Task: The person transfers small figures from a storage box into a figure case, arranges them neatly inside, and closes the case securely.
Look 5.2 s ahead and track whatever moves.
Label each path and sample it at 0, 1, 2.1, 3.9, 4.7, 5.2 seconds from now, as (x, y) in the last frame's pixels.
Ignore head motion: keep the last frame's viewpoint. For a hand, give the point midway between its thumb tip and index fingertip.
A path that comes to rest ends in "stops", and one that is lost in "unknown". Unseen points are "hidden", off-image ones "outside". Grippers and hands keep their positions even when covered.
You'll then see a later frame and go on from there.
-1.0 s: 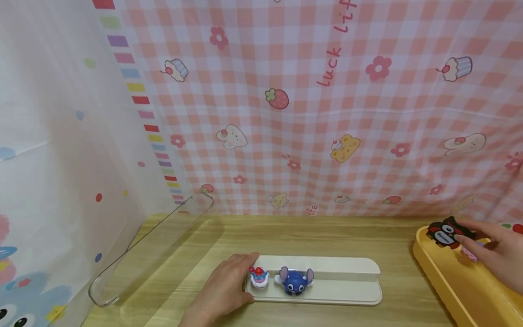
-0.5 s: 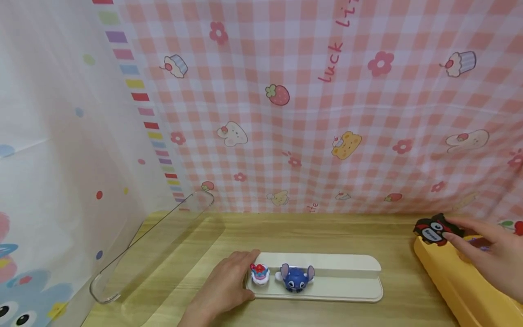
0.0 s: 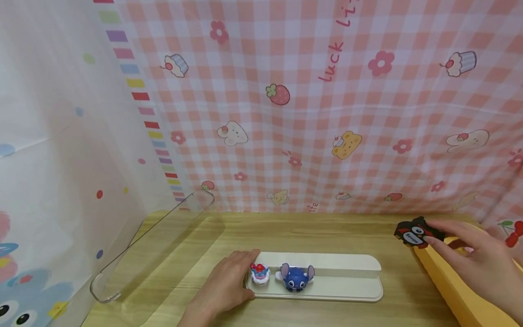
dark brown cartoon figure: (417, 233) (374, 245) (346, 266) (334, 274) stops
right hand: (416, 228) (373, 241) (345, 260) (331, 268) stops

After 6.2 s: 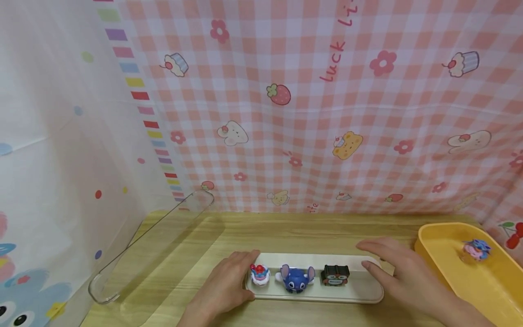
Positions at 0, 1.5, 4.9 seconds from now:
right hand: (351, 250) (448, 212) unknown

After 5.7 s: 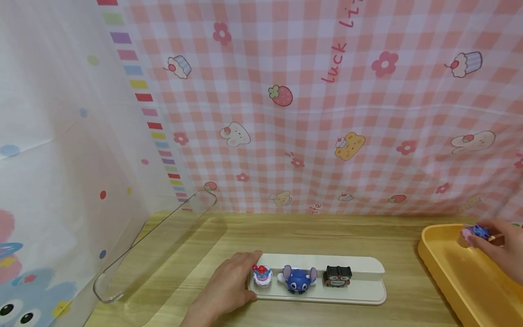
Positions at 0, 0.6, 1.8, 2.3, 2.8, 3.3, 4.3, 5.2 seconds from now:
blue and pink Stitch figure: (476, 234) (471, 233) (443, 239) (423, 245) (402, 257) (385, 265) (372, 275) (368, 280)
right hand: (460, 223) (459, 223) (433, 230) (414, 243) (396, 255) (377, 265) (364, 272) (360, 277)

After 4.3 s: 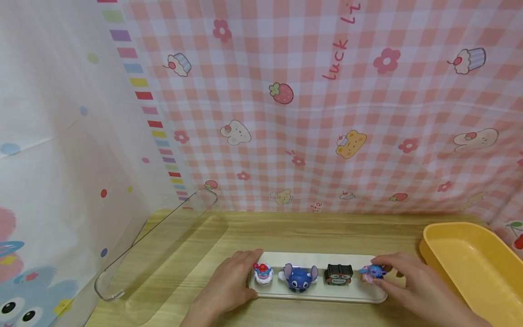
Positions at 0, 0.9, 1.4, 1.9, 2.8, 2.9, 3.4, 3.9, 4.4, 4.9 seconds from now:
right hand: (366, 271) (362, 276) (360, 276) (358, 274) (370, 266) (373, 268) (378, 272) (375, 280) (370, 282) (370, 284)

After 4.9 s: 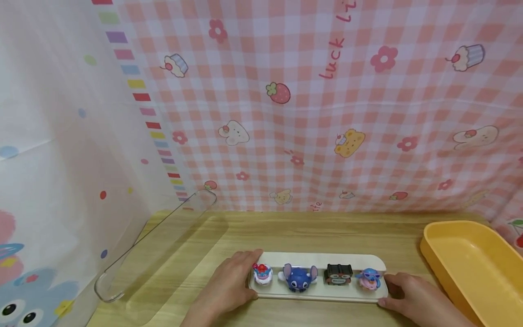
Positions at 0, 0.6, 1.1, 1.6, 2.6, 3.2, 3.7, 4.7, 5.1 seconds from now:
left hand: (259, 267) (259, 267) (248, 261) (232, 249) (170, 243) (164, 249) (160, 251) stops

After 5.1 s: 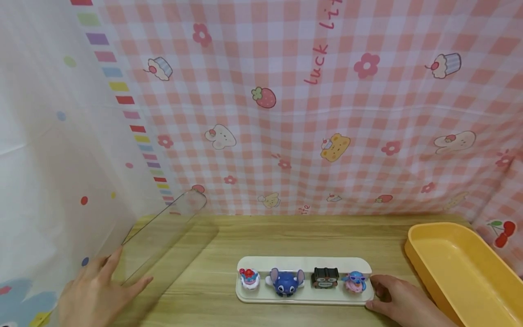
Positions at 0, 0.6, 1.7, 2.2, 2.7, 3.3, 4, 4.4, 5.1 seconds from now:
clear plastic case lid: (145, 253) (163, 242) (190, 228) (211, 220) (232, 218) (258, 219) (289, 225) (302, 234) (316, 247)
left hand: (140, 256) (149, 251) (171, 236) (187, 230) (203, 226) (226, 228) (248, 233) (256, 239) (272, 247)

